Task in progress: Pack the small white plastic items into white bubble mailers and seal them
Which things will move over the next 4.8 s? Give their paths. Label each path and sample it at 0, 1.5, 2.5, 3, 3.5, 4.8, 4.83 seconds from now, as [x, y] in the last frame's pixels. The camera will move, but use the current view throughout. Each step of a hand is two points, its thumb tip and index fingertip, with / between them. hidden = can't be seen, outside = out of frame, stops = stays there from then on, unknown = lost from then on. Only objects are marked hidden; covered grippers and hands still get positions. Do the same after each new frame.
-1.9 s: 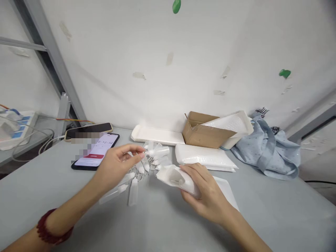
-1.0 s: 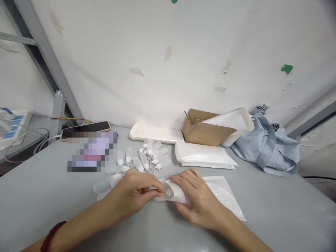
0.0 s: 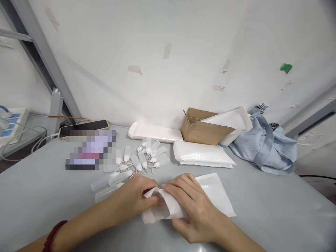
white bubble mailer: [190, 199] [191, 189] [193, 186] [199, 169] [205, 147] stops
white bubble mailer: [155, 131] [155, 131] [155, 131] [155, 131] [155, 131] [157, 121] [155, 120]
left hand: [157, 195]/[146, 199] [158, 177]/[157, 169] [154, 191]/[164, 186] [169, 172]/[164, 180] [188, 143]/[185, 147] [154, 122]/[154, 120] [152, 119]/[152, 119]
right hand: [179, 211]/[162, 189] [169, 199]/[157, 185] [168, 194]/[160, 186] [166, 215]/[158, 211] [164, 196]/[164, 193] [170, 193]/[167, 193] [170, 192]/[167, 192]

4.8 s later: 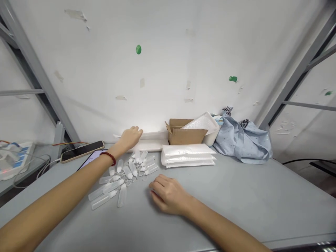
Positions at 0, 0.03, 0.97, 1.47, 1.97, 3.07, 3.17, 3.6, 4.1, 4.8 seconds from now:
white bubble mailer: [142, 135] [140, 134] [156, 189] [156, 186] [164, 192] [171, 184] [171, 183] [173, 184] [174, 185] [170, 188]
small white plastic tube with key ring: [122, 195] [122, 195] hidden hidden hidden hidden [126, 199] [130, 172] [145, 180] hidden
left hand: [141, 136]/[141, 135] [139, 134]/[139, 134] [148, 205]/[152, 204] [132, 173]/[128, 180] [143, 185]/[142, 190] unknown
right hand: [153, 191]/[151, 192] [153, 190]/[151, 191] [153, 218]/[150, 177] [156, 207]/[150, 177] [155, 213]/[144, 175] [160, 192]/[151, 170] [159, 190]/[153, 168] [159, 191]/[154, 168] [158, 193]/[151, 171] [157, 192]/[151, 174]

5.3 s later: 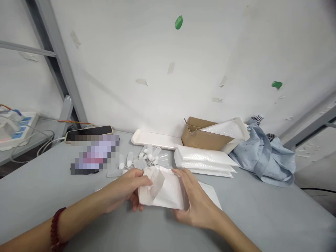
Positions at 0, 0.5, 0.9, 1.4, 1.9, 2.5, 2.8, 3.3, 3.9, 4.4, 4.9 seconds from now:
white bubble mailer: [180, 193] [178, 195] [183, 183] [182, 184] [183, 183] [181, 185] [180, 186] [182, 185] [182, 189] [182, 190] [183, 184]
small white plastic tube with key ring: [109, 187] [109, 187] [109, 187] [118, 183] [127, 179] [128, 169] [132, 166] [135, 165] [144, 177] hidden hidden
small white plastic tube with key ring: hidden hidden [108, 202] [108, 202] [108, 202] [108, 202] [108, 202] [108, 202] [108, 202] [108, 202] [106, 214]
right hand: [178, 210]/[171, 172] [180, 206]/[169, 177] [180, 188]/[177, 170] [176, 189]/[174, 172] [177, 187]/[176, 169] [177, 189]/[175, 171] [177, 190]/[175, 171] [177, 190]/[175, 172] [176, 193]/[173, 174] [174, 195]/[172, 176] [176, 187]/[176, 170]

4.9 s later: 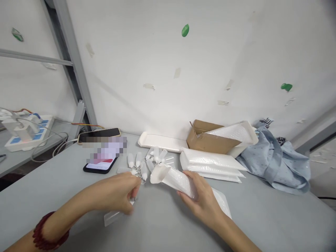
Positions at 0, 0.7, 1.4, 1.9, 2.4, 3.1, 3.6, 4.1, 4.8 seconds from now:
white bubble mailer: [190, 188] [189, 193] [191, 198] [193, 202] [195, 198] [192, 206] [200, 206] stops
small white plastic tube with key ring: [118, 213] [154, 178] hidden hidden hidden hidden hidden hidden hidden
left hand: [127, 205]/[132, 197] [155, 178]/[155, 181] [155, 191]/[153, 202] unknown
right hand: [182, 190]/[183, 173] [181, 196]/[180, 180] [177, 201]/[175, 186] [174, 211]/[171, 187] [178, 202]/[176, 178] [176, 203]/[170, 199] [173, 210]/[167, 201] [171, 213]/[168, 208] [170, 226]/[167, 213]

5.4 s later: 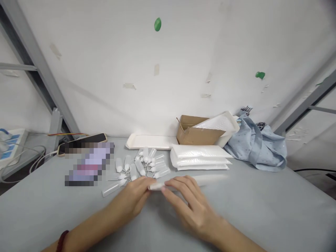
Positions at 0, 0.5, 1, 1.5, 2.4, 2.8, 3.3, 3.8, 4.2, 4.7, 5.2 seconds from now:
white bubble mailer: [189, 183] [199, 156] [202, 147] stops
white bubble mailer: [152, 142] [152, 142] [152, 142] [149, 140] [143, 130] [145, 161] [168, 205] [178, 208] [181, 206] [181, 193] [182, 193]
left hand: [150, 187]/[156, 192] [175, 160]/[169, 168] [180, 143]/[179, 144] [134, 136]/[131, 134] [120, 123]/[117, 124] [105, 139]/[99, 141] [133, 187]/[138, 179] [154, 210]/[164, 196] [158, 205]/[155, 205] [122, 183]/[120, 180] [123, 186]/[129, 174]
right hand: [176, 197]/[163, 192] [166, 198]/[161, 189] [171, 187]/[167, 181] [171, 187]/[167, 186] [171, 187]/[167, 186] [177, 173]/[177, 186] [175, 189]/[170, 187] [162, 242]/[155, 185] [171, 222]/[156, 195] [171, 200]/[163, 181] [169, 202]/[162, 182]

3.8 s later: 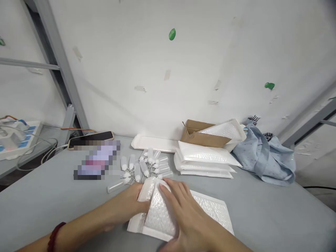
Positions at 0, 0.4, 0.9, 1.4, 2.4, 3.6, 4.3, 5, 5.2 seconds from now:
white bubble mailer: [181, 212] [184, 210] [183, 196] [183, 196] [184, 206] [184, 197] [187, 204] stops
small white plastic tube with key ring: [120, 174] [120, 174] [120, 174] [120, 174] [120, 174] [137, 172] hidden hidden hidden
left hand: [157, 211]/[167, 199] [160, 206]/[158, 207] [127, 181]/[125, 178] [128, 184]/[134, 173] [151, 204]/[147, 221] [141, 175]/[143, 175] [149, 199]/[153, 207] [138, 172]/[148, 174] [137, 176]/[150, 177]
right hand: [163, 245]/[159, 186] [173, 226]/[160, 196] [174, 203]/[166, 184] [171, 205]/[166, 184] [170, 218]/[162, 193] [172, 206]/[165, 185] [171, 214]/[163, 191] stops

